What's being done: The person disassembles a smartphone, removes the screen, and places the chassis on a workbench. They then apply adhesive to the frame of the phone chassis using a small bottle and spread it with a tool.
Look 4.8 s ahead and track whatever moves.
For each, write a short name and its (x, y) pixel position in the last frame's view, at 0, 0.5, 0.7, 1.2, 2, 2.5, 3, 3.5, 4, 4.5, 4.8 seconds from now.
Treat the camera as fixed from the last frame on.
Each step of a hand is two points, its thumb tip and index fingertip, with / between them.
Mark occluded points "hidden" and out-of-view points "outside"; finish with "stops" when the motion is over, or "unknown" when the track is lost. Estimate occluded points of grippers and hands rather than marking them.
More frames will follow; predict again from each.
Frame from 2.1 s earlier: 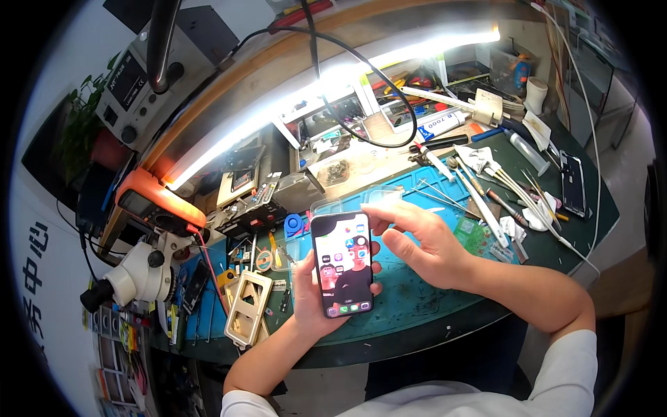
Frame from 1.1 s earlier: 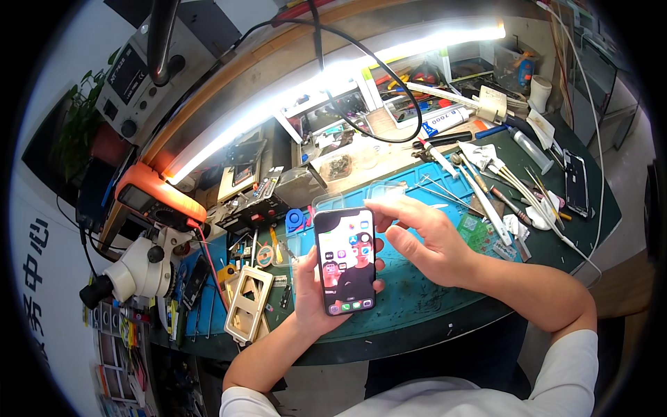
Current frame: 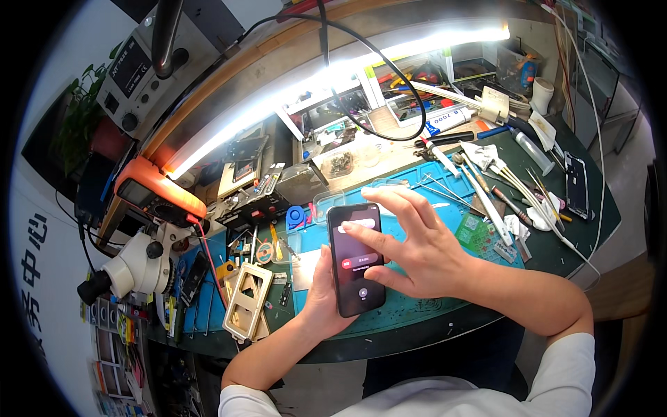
smartphone chassis: (356, 261) (348, 253) (350, 255) (356, 256) (358, 258) (351, 254) (350, 247) (391, 269) (399, 292) (399, 297) (394, 297)
smartphone screen panel: (356, 260) (348, 252) (350, 254) (356, 255) (357, 257) (349, 253) (348, 246) (389, 269) (395, 289) (391, 287) (386, 272)
left hand: (316, 242)/(370, 234) (312, 242)/(355, 220) (317, 245)/(354, 222) (325, 246)/(358, 222) (321, 246)/(362, 227) (298, 239)/(354, 218) (294, 237)/(357, 224) (370, 298)/(357, 248) (373, 325)/(357, 267) (366, 323)/(356, 269) (350, 296)/(354, 257)
right hand: (366, 272)/(354, 228) (378, 251)/(379, 209) (378, 252)/(376, 208) (378, 253)/(378, 206) (375, 255)/(375, 207) (379, 239)/(380, 202) (369, 264)/(362, 245) (406, 261)/(388, 242) (433, 299)/(399, 255) (433, 288)/(401, 259) (441, 223)/(428, 199)

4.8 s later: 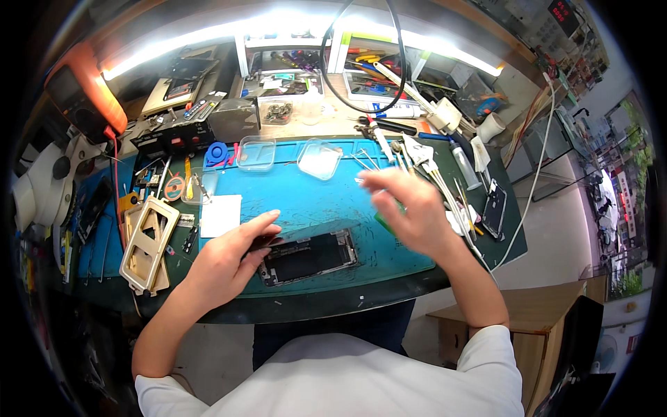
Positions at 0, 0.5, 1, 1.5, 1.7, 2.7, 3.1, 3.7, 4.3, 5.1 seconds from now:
smartphone screen panel: (304, 234) (298, 216) stops
thin metal pry stick: hidden hidden (471, 184) (317, 252) (316, 253) (315, 253) (316, 252) (326, 248) stops
left hand: (261, 252)/(276, 211) (253, 237)/(264, 204) (261, 239)/(270, 197) (264, 237)/(275, 193) (265, 242)/(275, 197) (265, 241)/(275, 195) (259, 236)/(275, 192) stops
right hand: (372, 199)/(364, 174) (462, 187)/(468, 187) (470, 186)/(468, 175) (325, 253)/(321, 245) (326, 254)/(322, 247) (326, 254)/(323, 248) (326, 252)/(323, 246) (330, 249)/(334, 246) (325, 252)/(332, 249) (323, 254)/(329, 251)

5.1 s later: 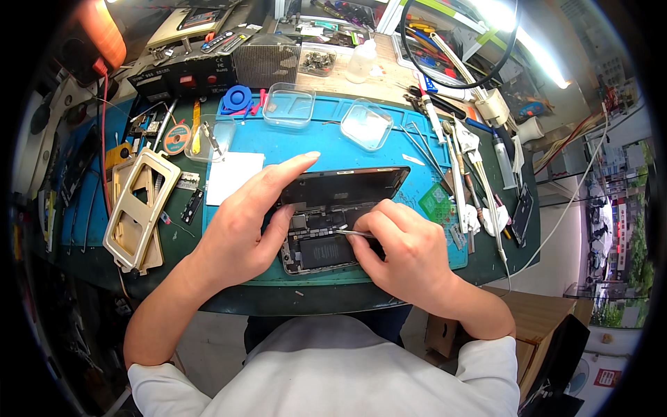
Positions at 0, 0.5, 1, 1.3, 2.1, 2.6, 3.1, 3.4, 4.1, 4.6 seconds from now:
smartphone screen panel: (342, 187) (342, 186) (340, 184) (330, 171) (345, 184) (344, 157) (380, 181) (399, 177) (388, 162) (387, 159)
thin metal pry stick: (356, 232) (344, 230) (343, 232) (377, 210) hidden hidden hidden hidden hidden hidden
left hand: (283, 209)/(315, 155) (284, 211)/(312, 158) (281, 204)/(314, 153) (279, 195)/(284, 135) (279, 189)/(290, 143) (281, 167)/(275, 136) (318, 160)/(324, 138) (317, 174)/(346, 151) (333, 198)/(353, 194) (327, 193)/(344, 187)
right hand: (356, 237)/(365, 236) (349, 234)/(357, 229) (346, 233)/(353, 228) (380, 211)/(385, 205) (385, 168)/(375, 150) (381, 195)/(390, 162) (416, 181)/(411, 158) (428, 172)/(421, 151) (420, 168)/(409, 142) (418, 166)/(408, 140)

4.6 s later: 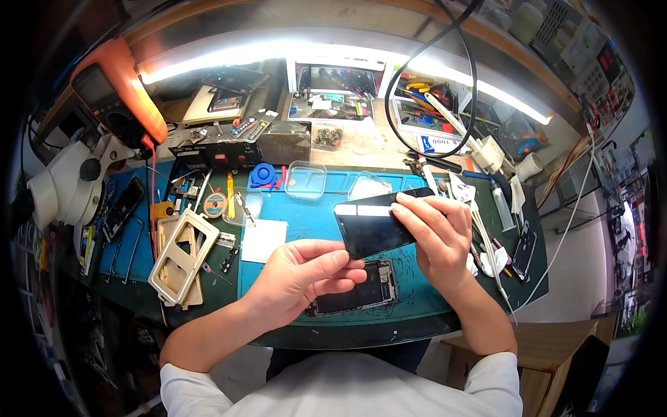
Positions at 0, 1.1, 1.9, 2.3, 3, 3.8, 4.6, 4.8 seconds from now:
smartphone chassis: (354, 291) (354, 291) (354, 291) (354, 291) (354, 291) (354, 291) (360, 265) (342, 213)
smartphone screen panel: (382, 224) (368, 223) (365, 222) (365, 223) (367, 238) (355, 306) (227, 350) (220, 346)
left hand: (335, 254)/(350, 248) (327, 238)/(342, 240) (324, 238)/(338, 237) (318, 233)/(333, 237) (318, 237)/(338, 215) (317, 331)/(312, 290) (230, 362)/(221, 341) (224, 361)/(218, 339)
right hand: (409, 227)/(399, 207) (409, 230)/(393, 209) (407, 229)/(392, 211) (406, 229)/(393, 211) (397, 251)/(368, 221) (376, 289)/(347, 271) (370, 293)/(372, 241) (359, 251)/(364, 188)

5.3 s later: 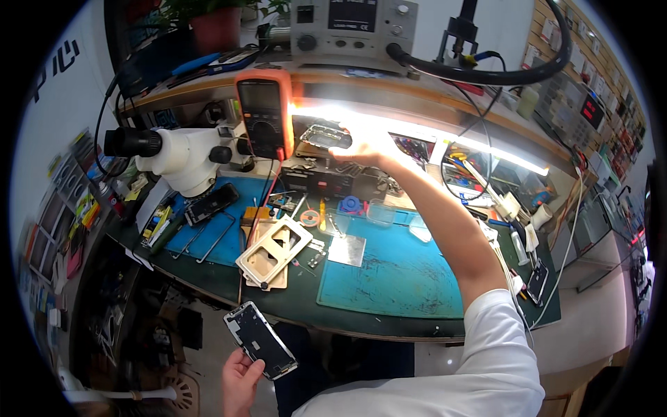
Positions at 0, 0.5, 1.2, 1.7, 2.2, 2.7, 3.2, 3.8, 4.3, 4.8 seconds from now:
smartphone screen panel: (261, 340) (275, 337) outside outside hidden hidden hidden hidden hidden hidden
left hand: (256, 361)/(252, 344) (281, 362)/(277, 345) outside outside outside outside outside outside outside unknown
right hand: (332, 154)/(342, 125) (352, 149)/(356, 128) outside outside unknown

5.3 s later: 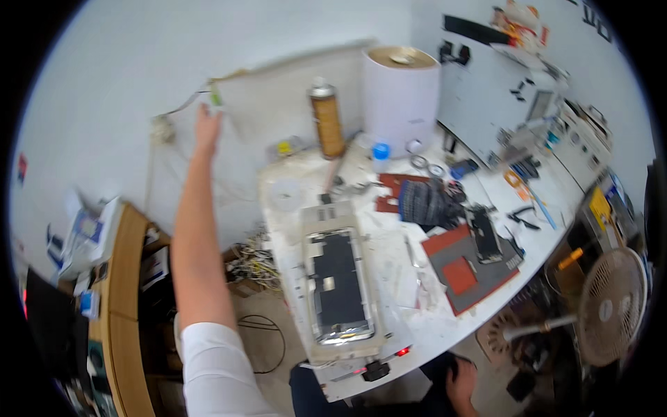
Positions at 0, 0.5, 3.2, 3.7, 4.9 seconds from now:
flat metal spatula with black handle: (416, 269) (416, 269) hidden (376, 381) (459, 265)
left hand: (221, 110)/(203, 104) (211, 121)/(212, 106) unknown
right hand: (449, 373)/(457, 359) (472, 344)/(478, 335) unknown

